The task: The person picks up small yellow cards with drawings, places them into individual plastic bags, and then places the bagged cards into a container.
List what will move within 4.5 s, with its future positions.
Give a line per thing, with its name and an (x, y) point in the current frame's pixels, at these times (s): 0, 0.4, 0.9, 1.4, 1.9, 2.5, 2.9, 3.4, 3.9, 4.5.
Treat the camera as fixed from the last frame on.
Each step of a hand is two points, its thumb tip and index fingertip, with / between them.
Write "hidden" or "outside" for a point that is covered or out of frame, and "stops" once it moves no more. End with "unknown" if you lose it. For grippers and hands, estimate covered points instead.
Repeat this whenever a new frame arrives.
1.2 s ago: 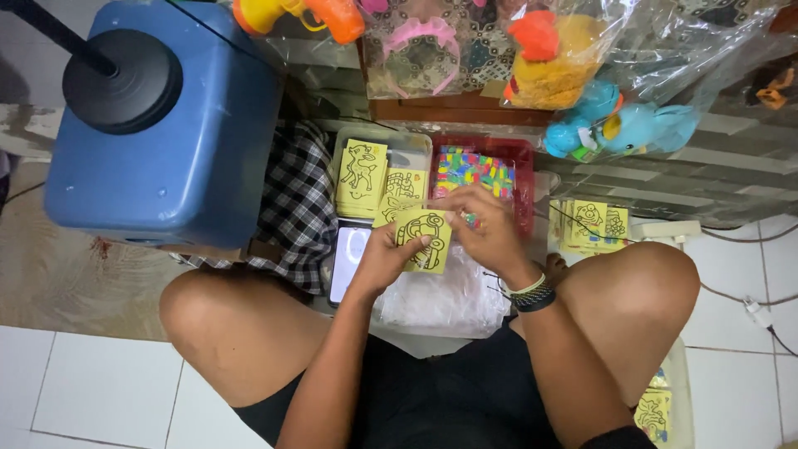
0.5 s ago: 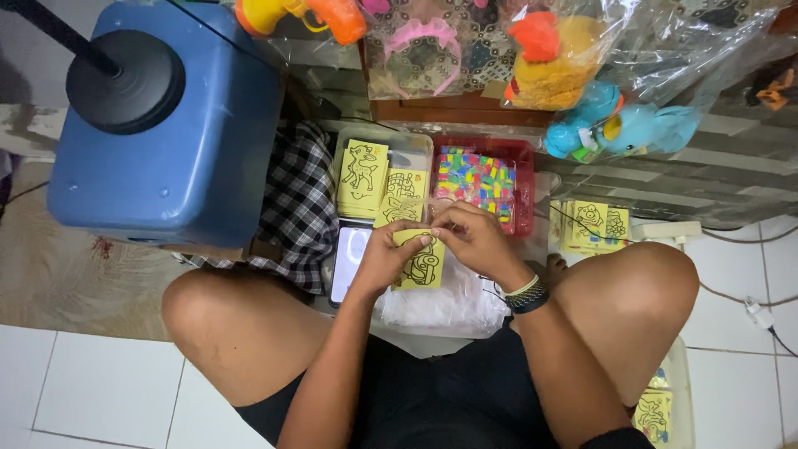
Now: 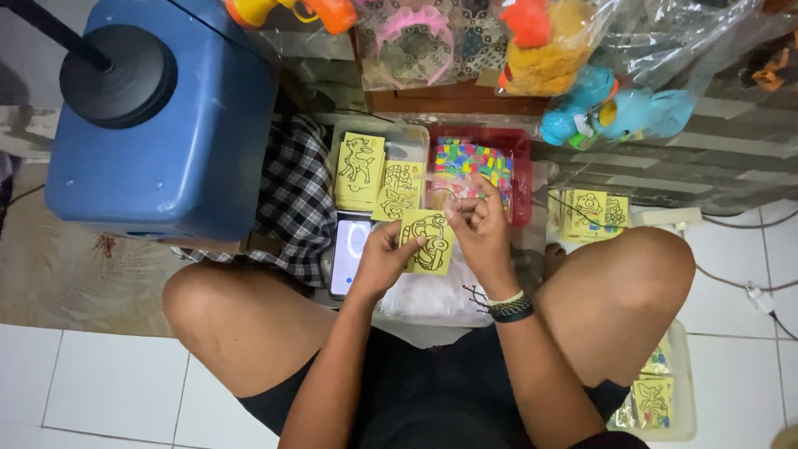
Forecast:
yellow car-drawing card in clear plastic bag: (426, 242) (428, 241) (414, 226) (409, 221) (414, 221) (440, 242) (441, 246) (438, 242) (431, 235) (405, 216)
small multicolored packet: hidden hidden hidden hidden (512, 185) (474, 208) (455, 226) (446, 239) (438, 240) (420, 225)
left hand: (425, 242)/(420, 241) (426, 248)/(421, 244) (412, 231)/(406, 228) (405, 227)/(400, 225) (413, 228)/(408, 227) (433, 251)/(434, 246) (434, 254)/(436, 247) (433, 248)/(432, 240) (430, 240)/(428, 234) (404, 213)/(399, 217)
right hand: (450, 215)/(477, 178) (447, 215)/(448, 217) (499, 181)/(496, 180) (475, 220)/(487, 210) (503, 186)/(502, 183) (481, 204)/(475, 197) (461, 222)/(454, 212) (480, 189)/(482, 178) (451, 207)/(452, 203) (441, 220)/(449, 216)

